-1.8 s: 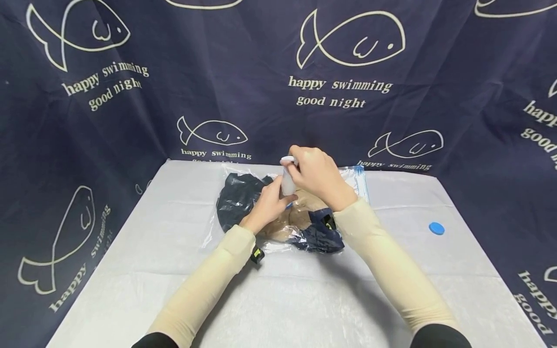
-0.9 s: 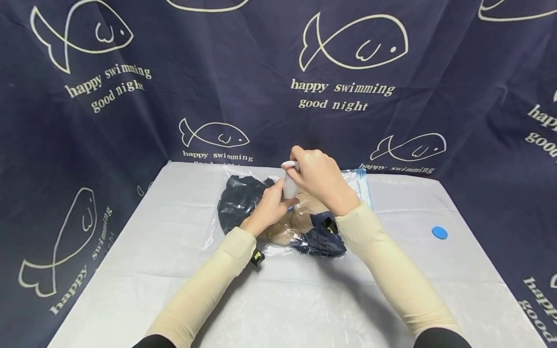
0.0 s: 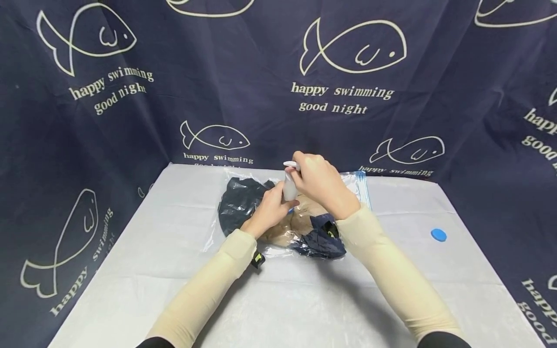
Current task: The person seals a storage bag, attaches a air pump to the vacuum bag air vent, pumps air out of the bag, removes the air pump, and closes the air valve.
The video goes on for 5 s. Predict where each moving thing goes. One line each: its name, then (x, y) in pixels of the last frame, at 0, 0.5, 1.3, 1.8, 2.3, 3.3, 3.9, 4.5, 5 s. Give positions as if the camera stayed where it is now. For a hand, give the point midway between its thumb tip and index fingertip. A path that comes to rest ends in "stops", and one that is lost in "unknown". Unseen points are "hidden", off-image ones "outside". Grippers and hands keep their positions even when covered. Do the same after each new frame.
right hand: (299, 168) (298, 166) (301, 167) (300, 163) (297, 166) (296, 161) (297, 133) (299, 142) (295, 161)

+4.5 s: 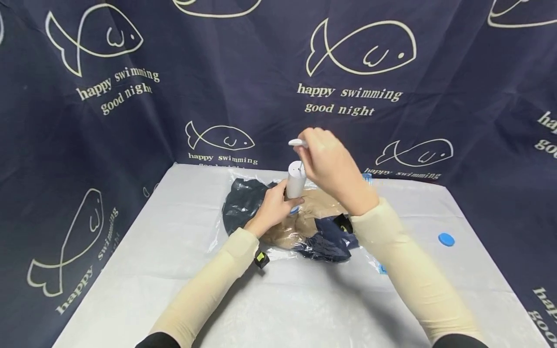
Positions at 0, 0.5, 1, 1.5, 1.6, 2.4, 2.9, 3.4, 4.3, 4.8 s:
right hand: (305, 144) (300, 163) (301, 161) (311, 123) (314, 117) (302, 166) (302, 167) (308, 158) (312, 116) (301, 162)

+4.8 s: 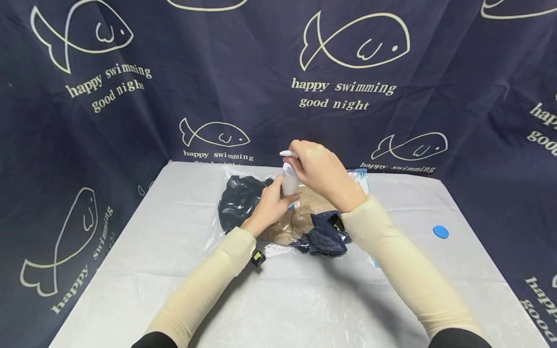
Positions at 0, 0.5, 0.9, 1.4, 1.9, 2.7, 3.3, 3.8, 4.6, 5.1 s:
right hand: (295, 157) (296, 164) (300, 151) (307, 107) (312, 99) (293, 161) (300, 161) (305, 132) (299, 134) (293, 160)

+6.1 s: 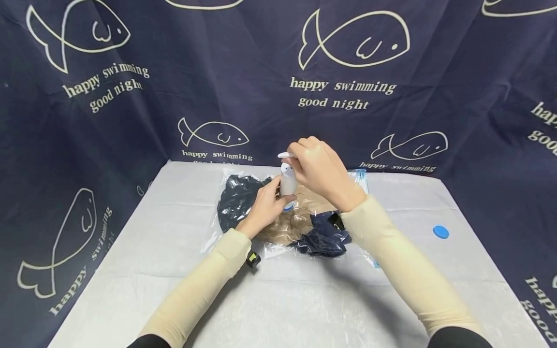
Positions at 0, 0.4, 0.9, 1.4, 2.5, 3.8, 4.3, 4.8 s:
right hand: (294, 157) (300, 126) (309, 90) (299, 117) (292, 167) (302, 109) (298, 154) (296, 165)

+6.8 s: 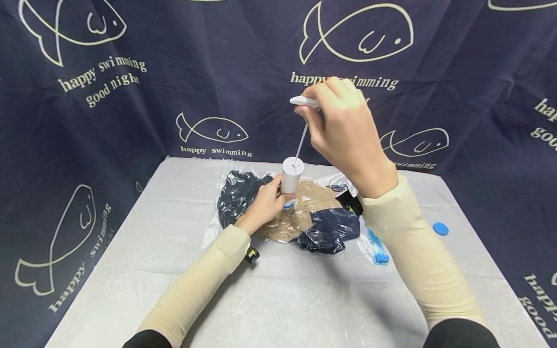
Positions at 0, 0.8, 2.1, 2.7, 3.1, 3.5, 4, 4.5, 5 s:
right hand: (307, 103) (293, 161) (300, 142) (307, 103) (310, 108) (299, 147) (296, 160) (302, 161) (303, 143)

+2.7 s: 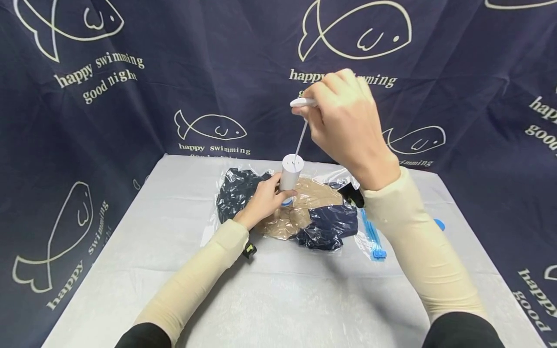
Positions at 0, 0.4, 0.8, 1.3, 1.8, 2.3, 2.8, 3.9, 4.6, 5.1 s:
right hand: (308, 100) (311, 105) (299, 144) (296, 157) (302, 158) (303, 140) (310, 112) (298, 153) (292, 151) (299, 160)

